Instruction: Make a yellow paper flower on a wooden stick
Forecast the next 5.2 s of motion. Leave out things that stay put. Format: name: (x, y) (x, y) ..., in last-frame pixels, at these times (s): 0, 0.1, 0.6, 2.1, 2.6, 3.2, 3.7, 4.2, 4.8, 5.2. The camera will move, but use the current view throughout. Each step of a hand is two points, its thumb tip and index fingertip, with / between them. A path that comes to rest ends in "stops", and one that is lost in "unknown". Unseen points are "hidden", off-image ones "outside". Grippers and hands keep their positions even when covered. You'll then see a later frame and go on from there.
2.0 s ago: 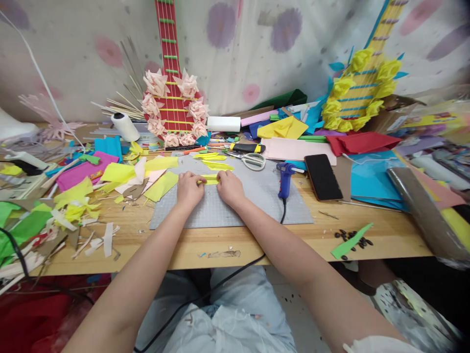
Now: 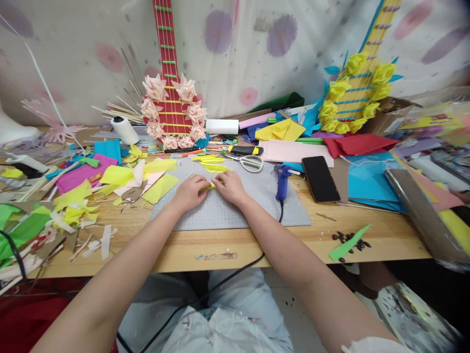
left hand: (206, 190)/(211, 188) (206, 191)/(211, 188) (207, 182)/(202, 175) (205, 184)/(199, 176) (207, 189)/(200, 177) (208, 189)/(200, 179) (208, 188)/(200, 181) (208, 187)/(202, 179) (212, 181)/(203, 176) (209, 185)/(196, 180)
right hand: (213, 182)/(215, 182) (213, 184)/(215, 182) (214, 183)/(216, 177) (215, 179)/(219, 175) (216, 178)/(219, 175) (209, 180)/(215, 173) (217, 172)/(220, 170) (213, 177)/(217, 171) (218, 173)/(224, 170) (220, 172)/(227, 168)

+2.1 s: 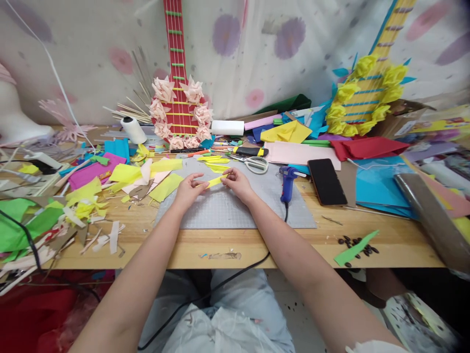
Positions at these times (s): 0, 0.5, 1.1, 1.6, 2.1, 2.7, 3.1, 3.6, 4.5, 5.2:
folded yellow paper strip: (214, 181) (212, 182) (211, 184) (215, 182) (213, 182) (219, 180) (220, 180) (227, 179) (224, 177) (218, 181)
left hand: (211, 184)/(204, 175) (212, 188)/(205, 176) (214, 188)/(205, 179) (213, 188)/(206, 181) (214, 187)/(207, 178) (217, 180)/(208, 175) (214, 185)/(202, 180) (219, 181)/(210, 178) (217, 176)/(212, 175) (218, 176)/(212, 175)
right hand: (221, 179)/(224, 175) (222, 178)/(225, 175) (215, 180)/(220, 173) (223, 172)/(225, 171) (219, 177)/(222, 171) (223, 173)/(229, 170) (226, 172)/(232, 169) (230, 175)/(237, 167) (230, 172)/(235, 164) (219, 178)/(228, 166)

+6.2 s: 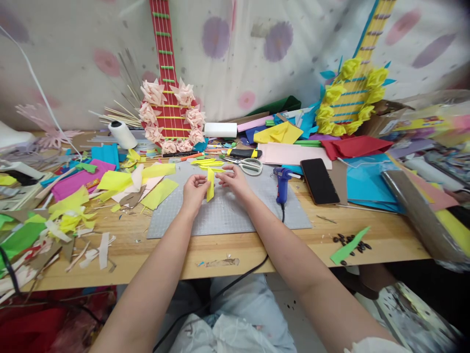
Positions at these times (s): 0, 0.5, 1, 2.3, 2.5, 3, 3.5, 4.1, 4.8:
folded yellow paper strip: (211, 184) (217, 177) (217, 178) stops
left hand: (213, 182)/(206, 178) (217, 183)/(220, 187) (218, 187)/(216, 192) (219, 188)/(219, 190) stops
right hand: (216, 176)/(223, 170) (219, 175)/(225, 169) (218, 178)/(223, 172) (218, 179)/(224, 174) (218, 177)/(223, 174) (221, 177)/(226, 173) (216, 178)/(217, 180) (215, 175)/(216, 181) (219, 172)/(223, 181)

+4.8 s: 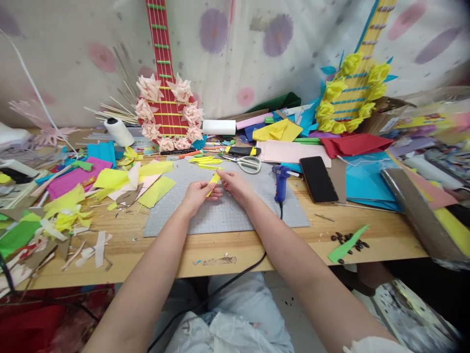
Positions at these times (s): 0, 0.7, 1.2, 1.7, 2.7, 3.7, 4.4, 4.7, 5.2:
folded yellow paper strip: (215, 178) (219, 178) (221, 177) (216, 176) (193, 172) (190, 180) stops
folded yellow paper strip: hidden hidden hidden hidden (208, 165) (222, 171) (221, 179) (218, 180) (214, 176)
folded yellow paper strip: hidden hidden hidden hidden (207, 159) (213, 172) stops
left hand: (218, 184)/(219, 187) (215, 182)/(217, 187) (213, 184)/(213, 188) (212, 182)/(205, 179) (185, 170)/(183, 163) (212, 181)/(207, 179) (217, 183)/(210, 179) (216, 184)/(210, 180) (210, 180)/(202, 176)
right hand: (216, 171)/(220, 179) (218, 172)/(225, 179) (220, 170)/(225, 178) (210, 173)/(215, 181) (219, 168)/(214, 165) (224, 173)/(227, 175) (222, 175)/(225, 177) (220, 176)/(222, 178) (218, 177)/(221, 179)

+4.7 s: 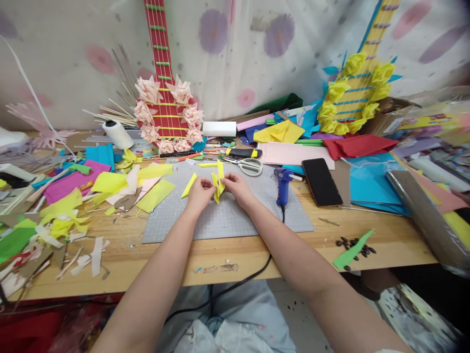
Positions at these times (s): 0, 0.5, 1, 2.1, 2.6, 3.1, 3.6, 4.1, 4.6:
left hand: (217, 187)/(210, 183) (210, 183)/(202, 179) (214, 179)/(211, 178) (215, 179)/(216, 180) (215, 179)/(216, 181) (217, 182)/(220, 189) (221, 186)/(218, 196) (221, 188)/(222, 192) (222, 187)/(221, 193)

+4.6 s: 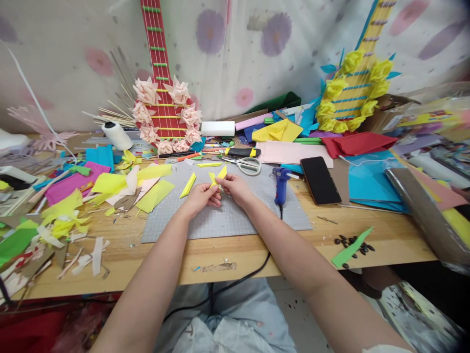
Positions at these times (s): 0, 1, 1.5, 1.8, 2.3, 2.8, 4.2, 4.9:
folded yellow paper strip: (220, 176) (221, 182) (219, 177) (220, 178) (218, 183) (223, 179) (185, 173) (190, 178)
left hand: (220, 187)/(220, 192) (222, 190)/(221, 197) (219, 188)/(220, 194) (222, 185)/(222, 190) (219, 179)/(219, 183) (219, 185)/(217, 194) (192, 175)/(182, 170) (192, 183)/(189, 179)
right hand: (214, 179)/(223, 184) (224, 170)/(230, 178) (227, 165)/(228, 174) (221, 172)/(228, 180) (218, 174)/(225, 181) (226, 169)/(232, 176) (219, 171)/(221, 177) (218, 174)/(219, 181)

